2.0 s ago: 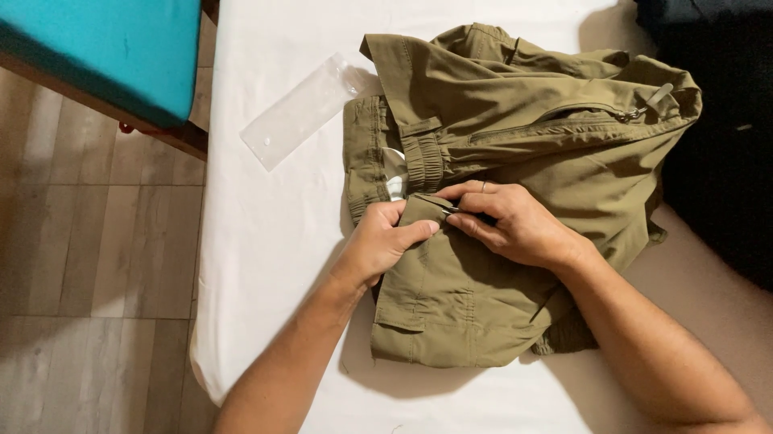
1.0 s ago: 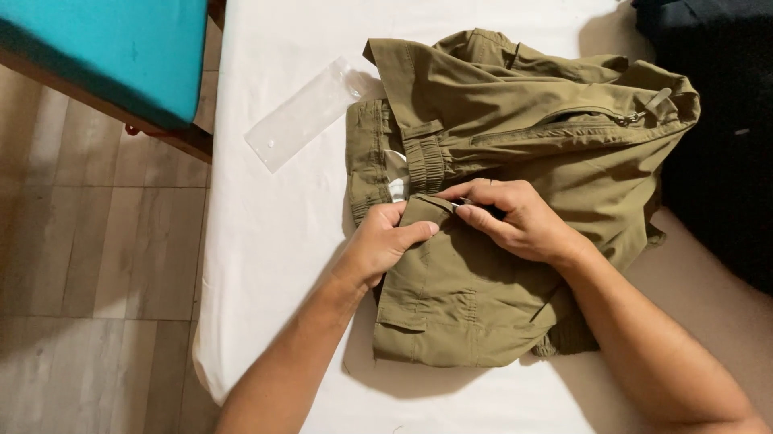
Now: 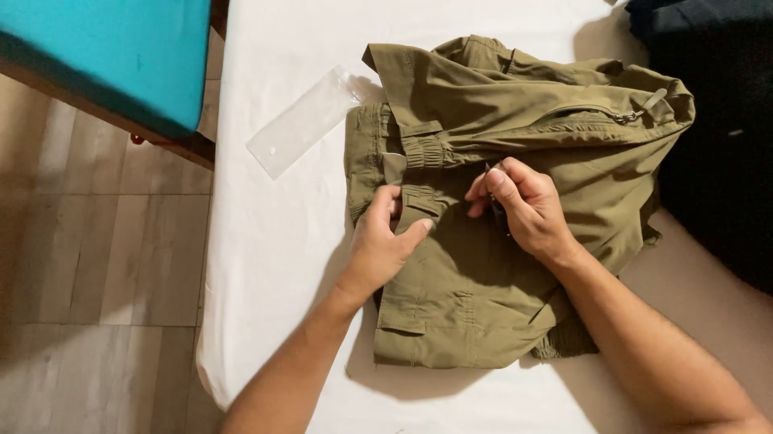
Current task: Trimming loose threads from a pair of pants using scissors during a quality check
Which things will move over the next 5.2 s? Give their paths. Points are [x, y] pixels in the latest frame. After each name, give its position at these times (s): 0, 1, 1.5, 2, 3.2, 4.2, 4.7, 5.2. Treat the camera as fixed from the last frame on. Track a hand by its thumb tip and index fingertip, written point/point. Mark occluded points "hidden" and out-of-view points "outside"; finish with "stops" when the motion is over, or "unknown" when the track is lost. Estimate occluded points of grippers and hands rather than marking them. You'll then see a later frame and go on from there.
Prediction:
olive green pants: [512, 187] [506, 188] [504, 187] [504, 182] [498, 188] stops
black thread snips: [496, 200] [513, 192] [490, 224] [455, 216] [450, 248] [441, 240] [448, 249] [440, 239]
left hand: [425, 221]/[407, 194] [421, 220]/[425, 206] [422, 221]/[417, 219] [421, 232]/[421, 224] [417, 236]/[424, 230] [420, 236]/[423, 228] [417, 228]/[422, 226] [414, 231]/[420, 227]
right hand: [490, 174]/[479, 201] [527, 167]/[485, 179] [493, 187]/[462, 206] [457, 212]/[441, 237] [439, 230]/[438, 269] [436, 235]/[440, 267] [439, 222]/[436, 267] [440, 231]/[437, 266]

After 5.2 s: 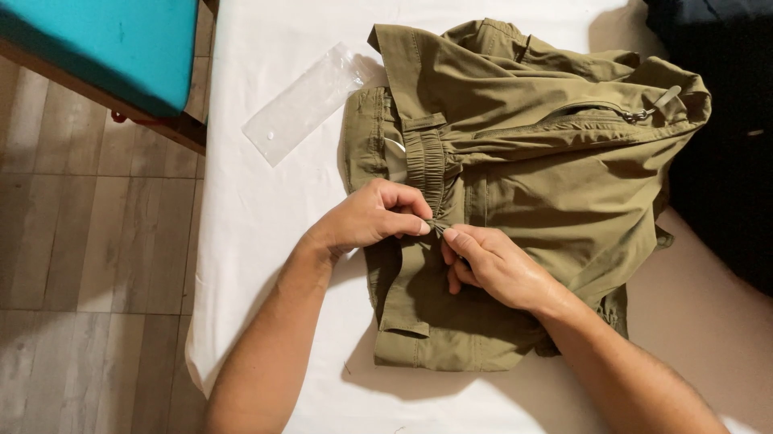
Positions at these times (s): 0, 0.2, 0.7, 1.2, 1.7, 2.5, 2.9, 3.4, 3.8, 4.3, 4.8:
black thread snips: [452, 240] [450, 239] [447, 241] [475, 251] [468, 240] [469, 258] [468, 259] stops
right hand: [452, 232]/[448, 268] [450, 233]/[448, 267] [445, 238]/[447, 271] [464, 219]/[453, 262] [465, 209]/[438, 244] [449, 224]/[447, 266] [449, 227]/[446, 265] [445, 228]/[442, 265] stops

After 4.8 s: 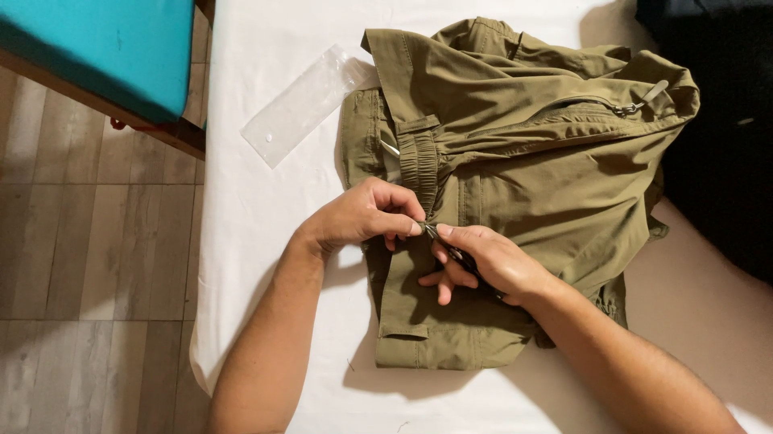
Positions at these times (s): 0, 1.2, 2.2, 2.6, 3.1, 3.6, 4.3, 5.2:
black thread snips: [460, 257] [458, 254] [461, 235] [480, 194] [475, 200] [478, 199] [482, 199] [448, 209]
left hand: [421, 235]/[424, 230] [420, 231]/[422, 229] [419, 224]/[421, 224] [425, 222]/[427, 225] [420, 217]/[423, 218] [404, 213]/[409, 213] [408, 208]/[411, 202] [408, 194]/[415, 182]
right hand: [439, 225]/[439, 262] [439, 222]/[435, 261] [458, 199]/[434, 234] [457, 213]/[482, 189] [452, 215]/[477, 190] [454, 212]/[478, 192] [458, 210]/[477, 191] [446, 213]/[450, 238]

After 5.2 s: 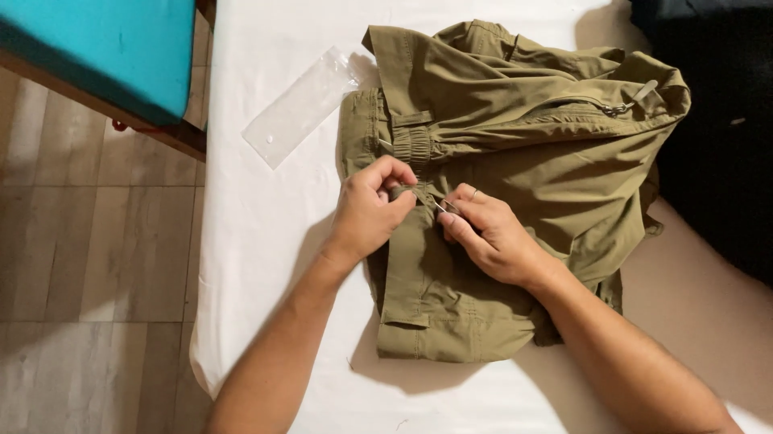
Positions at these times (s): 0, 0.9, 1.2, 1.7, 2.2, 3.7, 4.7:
left hand: [408, 197]/[415, 184] [416, 196]/[414, 168] stops
right hand: [446, 215]/[450, 240] [440, 219]/[452, 235] [439, 220]/[451, 236] [438, 220]/[450, 236] [437, 221]/[451, 236] [436, 227]/[455, 242] [436, 229]/[457, 248]

